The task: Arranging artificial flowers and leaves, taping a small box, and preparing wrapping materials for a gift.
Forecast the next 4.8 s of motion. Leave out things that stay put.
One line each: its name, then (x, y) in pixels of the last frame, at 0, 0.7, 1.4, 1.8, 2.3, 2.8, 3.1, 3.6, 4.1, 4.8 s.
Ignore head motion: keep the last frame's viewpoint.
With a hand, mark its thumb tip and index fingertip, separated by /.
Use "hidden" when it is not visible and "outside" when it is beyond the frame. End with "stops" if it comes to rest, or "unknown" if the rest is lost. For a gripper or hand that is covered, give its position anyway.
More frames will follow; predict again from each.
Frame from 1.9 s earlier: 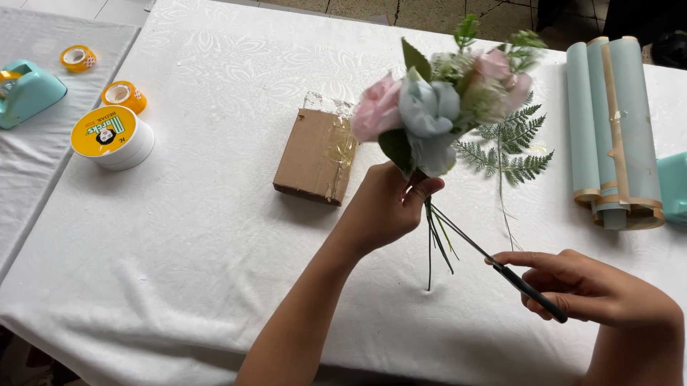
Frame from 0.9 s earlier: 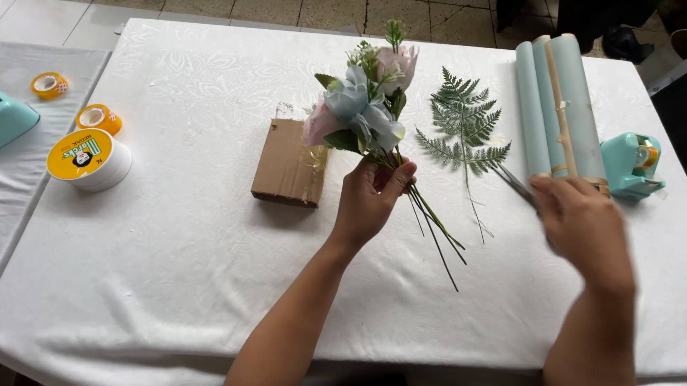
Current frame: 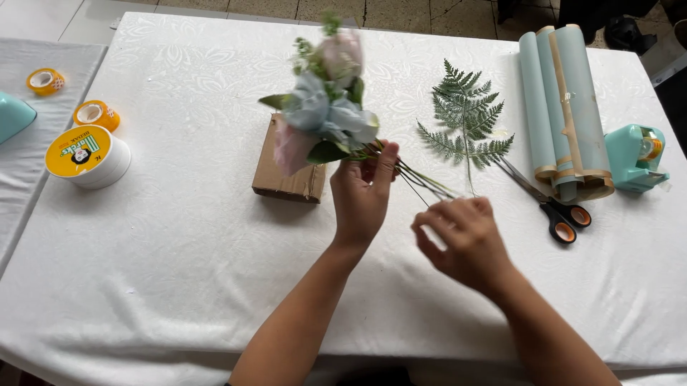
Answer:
artificial flower bouquet: (335, 123) (363, 123) (413, 149) (417, 149) (432, 135) (538, 112) (510, 127) stops
black and orange scissors: (546, 202) (546, 202) (546, 202) (545, 223) (563, 211) stops
artificial fern sprig: (465, 120) (465, 120) (465, 120) (465, 120) (465, 120) (465, 120) (457, 122) (449, 98) (410, 176) (415, 174)
cardboard box with foam insert: (290, 161) (290, 161) (290, 161) (290, 161) (290, 161) (301, 151) (306, 150) (297, 159) stops
pale blue wrapping paper roll: (564, 112) (564, 112) (564, 112) (579, 109) (582, 114) stops
left hand: (396, 148)/(390, 151) (419, 160)/(417, 160) (440, 185)/(432, 187) (440, 188)/(433, 193) (446, 184)/(437, 178) (333, 137)/(284, 115) (344, 154)/(283, 123) (387, 144)/(367, 110) (380, 142)/(372, 125) (370, 138)/(361, 135)
right hand: (422, 223)/(424, 223) outside (516, 185)/(513, 179) (539, 168)/(539, 160) (451, 193)/(438, 193) (535, 166)/(551, 156) (474, 178)/(492, 177) (510, 173)/(502, 173) (452, 228)/(442, 232) (453, 213)/(437, 205)

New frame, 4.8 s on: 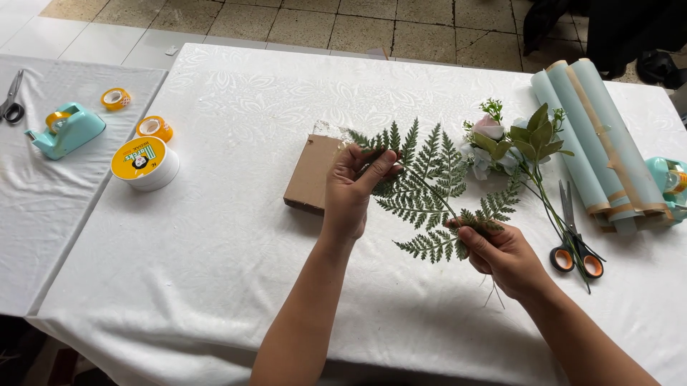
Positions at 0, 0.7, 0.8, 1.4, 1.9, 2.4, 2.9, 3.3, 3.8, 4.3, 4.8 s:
artificial fern sprig: (432, 193) (441, 188) (442, 187) (466, 177) (494, 159) (473, 170) (465, 174) (476, 160) (488, 158) (531, 137) (528, 131)
left hand: (389, 157)/(381, 155) (397, 164)/(399, 162) (395, 161)/(396, 159) (434, 98)/(425, 89) (416, 121)/(415, 123) (398, 152)/(397, 148) (377, 101)/(400, 104) (384, 48)/(375, 22) (396, 116)/(391, 101) (312, 138)/(332, 121) (310, 227)/(302, 223)
right hand: (467, 232)/(451, 223) (464, 230)/(450, 219) (468, 228)/(454, 218) (483, 217)/(468, 204) (507, 207)/(494, 190) (497, 211)/(485, 199) (493, 223)/(476, 210) (497, 222)/(483, 208) (505, 213)/(489, 198) (530, 204)/(511, 199) (532, 198)/(516, 200)

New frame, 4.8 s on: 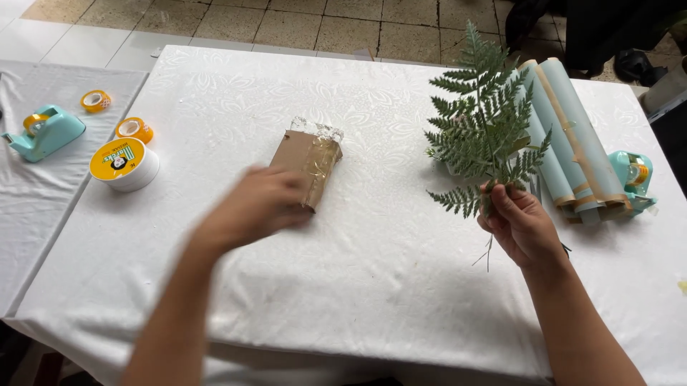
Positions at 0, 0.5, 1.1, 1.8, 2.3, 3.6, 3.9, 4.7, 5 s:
black and orange scissors: (553, 230) (553, 230) (553, 230) (553, 230) hidden (523, 221) (539, 245) (454, 282) (415, 298)
artificial fern sprig: (485, 129) (479, 129) (526, 111) (558, 101) (531, 118) (425, 172) stops
cardboard box with foam insert: (307, 166) (307, 166) (307, 166) (328, 174) (317, 177) stops
left hand: (288, 225)/(280, 221) (305, 204)/(330, 186) outside/(230, 332) (361, 176)/(307, 135) (474, 249)/(474, 243) (421, 264)/(413, 250) (419, 261)/(420, 246) (410, 254)/(410, 251) (408, 252)/(410, 251)
right hand: (497, 193)/(483, 195) (497, 188)/(481, 189) (532, 171)/(510, 170) (529, 179)/(524, 158) (506, 183)/(500, 178) (537, 259)/(557, 233) (566, 284)/(571, 254) unknown

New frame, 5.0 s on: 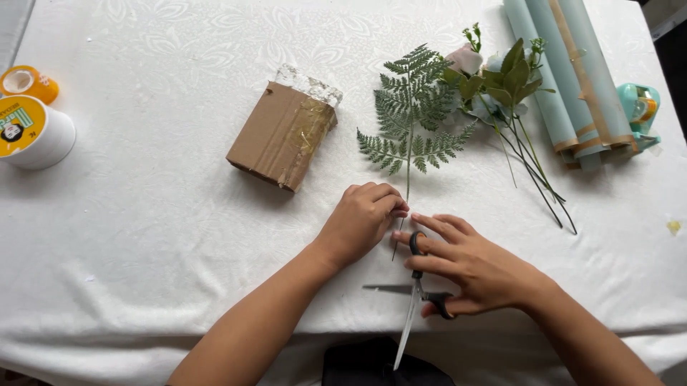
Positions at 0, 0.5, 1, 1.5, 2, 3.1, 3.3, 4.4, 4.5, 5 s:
black and orange scissors: (416, 287) (417, 275) (418, 275) (478, 222) (457, 216) (408, 200) (407, 204) (571, 242) stops
artificial fern sprig: (412, 116) (405, 117) (383, 123) (379, 121) (377, 117) (368, 115) (367, 115) (369, 120) (371, 118) (420, 79)
cardboard box with foam insert: (283, 134) (283, 134) (283, 134) (283, 134) (283, 134) (283, 134) (283, 134) (283, 134) (283, 134) (304, 109)
left hand: (397, 214)/(400, 213) (390, 199)/(399, 198) (395, 191)/(395, 191) (405, 222)/(406, 186) (387, 194)/(391, 193) (390, 188)/(386, 189) (384, 181)/(387, 181) (254, 204)/(192, 152) (297, 153)/(241, 104) (324, 132)/(286, 98)
right hand: (428, 307)/(409, 266) (423, 308)/(402, 253) (428, 306)/(410, 252) (491, 260)/(498, 219) (481, 247)/(478, 211) (445, 222)/(439, 205) (451, 220)/(430, 203) (374, 192)/(389, 176) (380, 183)/(390, 176) (477, 158)/(467, 140)

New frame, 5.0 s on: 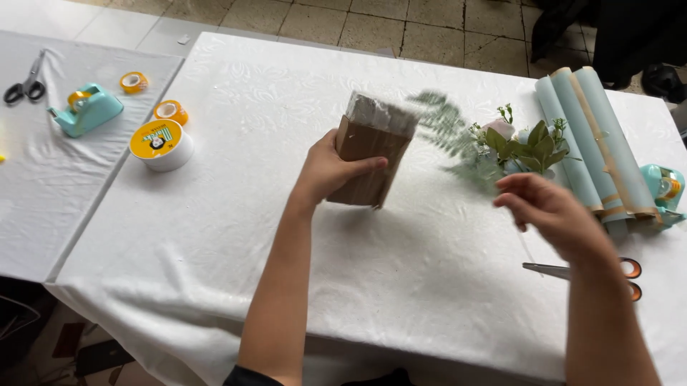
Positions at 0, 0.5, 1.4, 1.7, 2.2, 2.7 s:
artificial fern sprig: (462, 139) outside (662, 53) (655, 52) outside (578, 60)
cardboard box with foam insert: (370, 150) (450, 193) (452, 192) (452, 189) (465, 194) (472, 196)
left hand: (386, 167)/(357, 141) (443, 216)/(437, 173) (459, 212)/(432, 160) (455, 207)/(437, 165) (462, 220)/(447, 174) (471, 221)/(452, 180)
right hand: (506, 205)/(498, 190) (647, 62)/(655, 60) (613, 100)/(621, 105) (613, 85)/(625, 94) (644, 88)/(654, 93) (545, 99)/(557, 101)

